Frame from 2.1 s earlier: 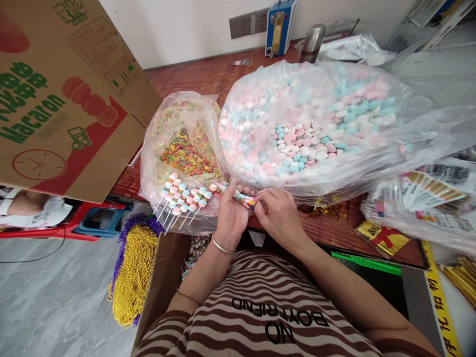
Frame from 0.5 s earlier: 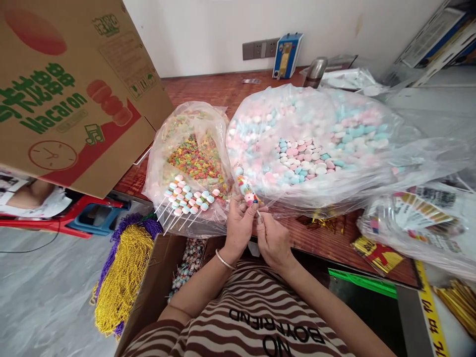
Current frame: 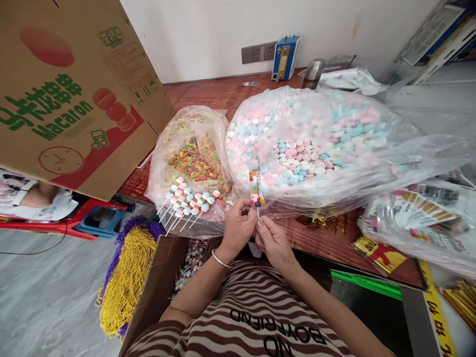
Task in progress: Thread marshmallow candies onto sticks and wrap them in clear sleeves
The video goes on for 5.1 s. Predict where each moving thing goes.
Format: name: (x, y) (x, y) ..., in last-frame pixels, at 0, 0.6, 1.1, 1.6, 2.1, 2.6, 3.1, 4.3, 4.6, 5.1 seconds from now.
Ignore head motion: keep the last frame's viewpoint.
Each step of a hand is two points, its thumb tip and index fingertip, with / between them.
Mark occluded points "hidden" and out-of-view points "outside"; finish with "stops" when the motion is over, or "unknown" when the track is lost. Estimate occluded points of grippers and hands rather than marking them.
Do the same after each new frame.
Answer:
marshmallow skewer in printed clear sleeve: (256, 188) (262, 180) (249, 184) (257, 190) (250, 187) (249, 190) (248, 192) (245, 190) (246, 191) (250, 194)
left hand: (256, 208)/(257, 208) (262, 213)/(264, 212) (255, 207)/(255, 212) (263, 216)/(260, 224) (251, 209)/(254, 210) (256, 214)/(261, 212) (257, 217)/(264, 217) (259, 208)/(260, 211) (263, 208)/(262, 210) (265, 210)/(270, 217)
right hand: (256, 222)/(259, 236) (268, 216)/(266, 226) (261, 221)/(262, 236) (266, 221)/(263, 228) (259, 224)/(259, 236) (262, 225)/(260, 234) (263, 223)/(262, 203) (262, 215)/(258, 220) (266, 215)/(261, 220) (267, 213)/(264, 210)

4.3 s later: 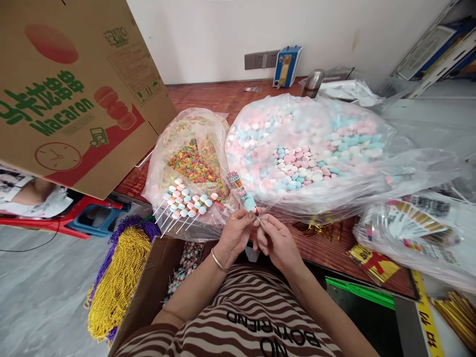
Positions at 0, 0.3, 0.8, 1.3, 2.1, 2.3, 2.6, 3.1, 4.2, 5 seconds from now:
marshmallow skewer in printed clear sleeve: (243, 194) (244, 195) (248, 199) (239, 201) (242, 199) (250, 206) (251, 208) (265, 212) (287, 224) (271, 210)
gold twist tie: hidden hidden hidden hidden hidden hidden (333, 237) (349, 242) (269, 235) (262, 230)
left hand: (256, 213)/(258, 216) (261, 214)/(260, 215) (262, 215)/(267, 222) (260, 223)/(258, 221) (250, 218)/(247, 224) (251, 222)/(248, 230) (252, 224)/(250, 229) (256, 223)/(257, 227) (265, 234)/(271, 229) (270, 230)/(263, 228)
right hand: (260, 220)/(255, 224) (263, 221)/(258, 225) (264, 219)/(261, 215) (259, 219)/(255, 223) (344, 249)/(338, 247) (346, 244)/(341, 239) (335, 239)/(334, 237) (347, 242)/(347, 248) (278, 240)/(274, 250) (266, 236)/(268, 229)

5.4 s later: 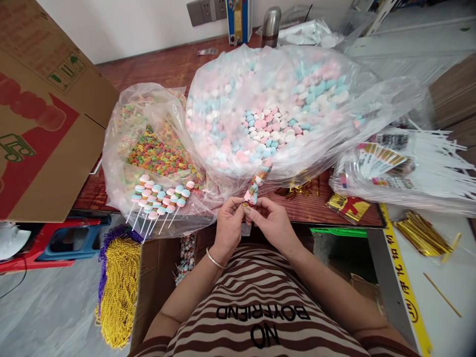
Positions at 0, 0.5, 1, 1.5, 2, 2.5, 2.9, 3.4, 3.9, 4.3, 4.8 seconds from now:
marshmallow skewer in printed clear sleeve: (256, 185) (260, 187) (259, 183) (256, 186) (252, 184) (228, 186) (221, 187) (217, 185) (222, 184) (226, 182) (222, 181)
left hand: (250, 203)/(245, 203) (247, 209)/(251, 200) (251, 205)/(252, 206) (249, 207)/(246, 211) (247, 206)/(246, 207) (245, 204)/(242, 202) (240, 199)/(238, 199) (235, 199)/(235, 199) (235, 200)/(239, 200) (240, 202)/(243, 203) (235, 200)/(237, 198)
right hand: (244, 210)/(246, 209) (249, 205)/(254, 212) (251, 203)/(254, 212) (253, 207)/(252, 216) (248, 202)/(249, 206) (248, 203)/(245, 208) (244, 205)/(244, 211) (242, 208)/(245, 218) (241, 208)/(246, 219) (241, 208)/(246, 220) (239, 213)/(242, 223)

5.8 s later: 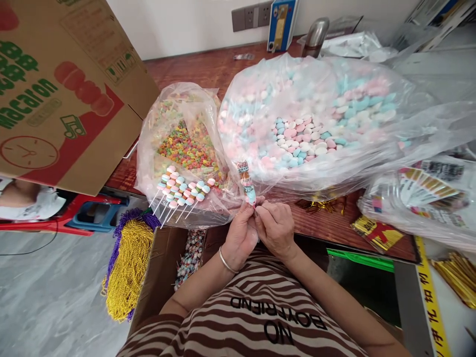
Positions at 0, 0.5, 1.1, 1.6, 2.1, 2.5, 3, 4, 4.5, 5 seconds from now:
marshmallow skewer in printed clear sleeve: (247, 183) (245, 183) (236, 179) (250, 180) (256, 186) (262, 191) (273, 192) (242, 197) (244, 199) (243, 186)
left hand: (257, 204)/(257, 202) (259, 201)/(261, 199) (251, 198)/(256, 199) (256, 204)/(254, 196) (250, 203)/(248, 194) (250, 203)/(248, 193) (256, 204)/(257, 187) (240, 181)/(245, 181) (244, 182)/(248, 188) (259, 193)/(259, 194)
right hand: (258, 214)/(253, 210) (261, 207)/(258, 207) (256, 208)/(255, 214) (258, 203)/(251, 200) (254, 203)/(249, 206) (256, 207)/(253, 210) (260, 210)/(256, 213) (255, 208)/(256, 209) (256, 210)/(251, 212) (258, 203)/(255, 207)

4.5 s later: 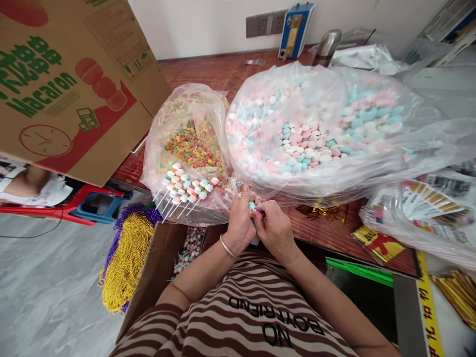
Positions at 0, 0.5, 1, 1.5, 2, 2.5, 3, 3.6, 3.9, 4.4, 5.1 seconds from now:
marshmallow skewer in printed clear sleeve: (246, 199) (246, 187) (250, 185) (246, 184) (237, 189) (242, 182) (237, 191) (208, 181) (219, 177) (248, 191) (247, 187)
left hand: (247, 182)/(250, 189) (261, 194)/(261, 195) (261, 202)/(264, 203) (259, 202)/(259, 202) (256, 201)/(260, 206) (255, 200)/(255, 202) (259, 211)/(257, 207) (225, 193)/(220, 199) (226, 194)/(224, 201) (249, 209)/(252, 214) (250, 207)/(253, 211)
right hand: (257, 211)/(252, 212) (259, 204)/(256, 207) (264, 206)/(256, 200) (259, 212)/(251, 203) (261, 206)/(256, 204) (258, 203)/(257, 207) (254, 209)/(253, 210) (266, 217)/(262, 221) (253, 216)/(247, 218) (255, 211)/(256, 219) (258, 211)/(256, 210)

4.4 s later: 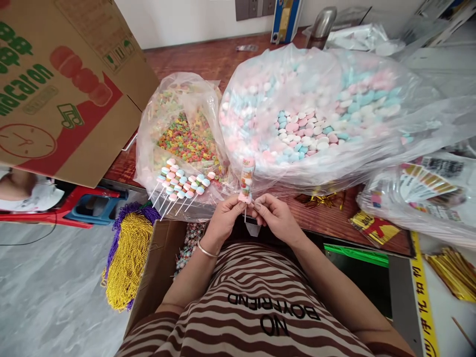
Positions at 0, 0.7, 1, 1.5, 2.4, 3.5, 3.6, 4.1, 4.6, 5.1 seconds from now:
marshmallow skewer in printed clear sleeve: (246, 183) (245, 180) (255, 183) (241, 180) (249, 178) (236, 179) (236, 179) (243, 181) (220, 184) (218, 174)
gold twist tie: hidden (250, 201) (259, 195) (256, 193) (262, 196) (257, 194) (258, 194) (252, 200) (262, 208) (269, 214)
left hand: (248, 201)/(251, 206) (249, 199)/(252, 203) (252, 201)/(257, 203) (250, 196)/(254, 199) (256, 201)/(261, 204) (255, 198)/(255, 197) (254, 198)/(254, 197) (253, 202)/(253, 199) (236, 188)/(232, 194) (233, 192)/(229, 195)
right hand: (254, 203)/(256, 210) (257, 202)/(255, 202) (261, 196)/(262, 194) (251, 213)/(252, 224) (256, 209)/(256, 219) (259, 197)/(258, 197) (258, 197)/(257, 199) (249, 202)/(256, 206) (269, 195)/(266, 194) (277, 215)/(270, 217)

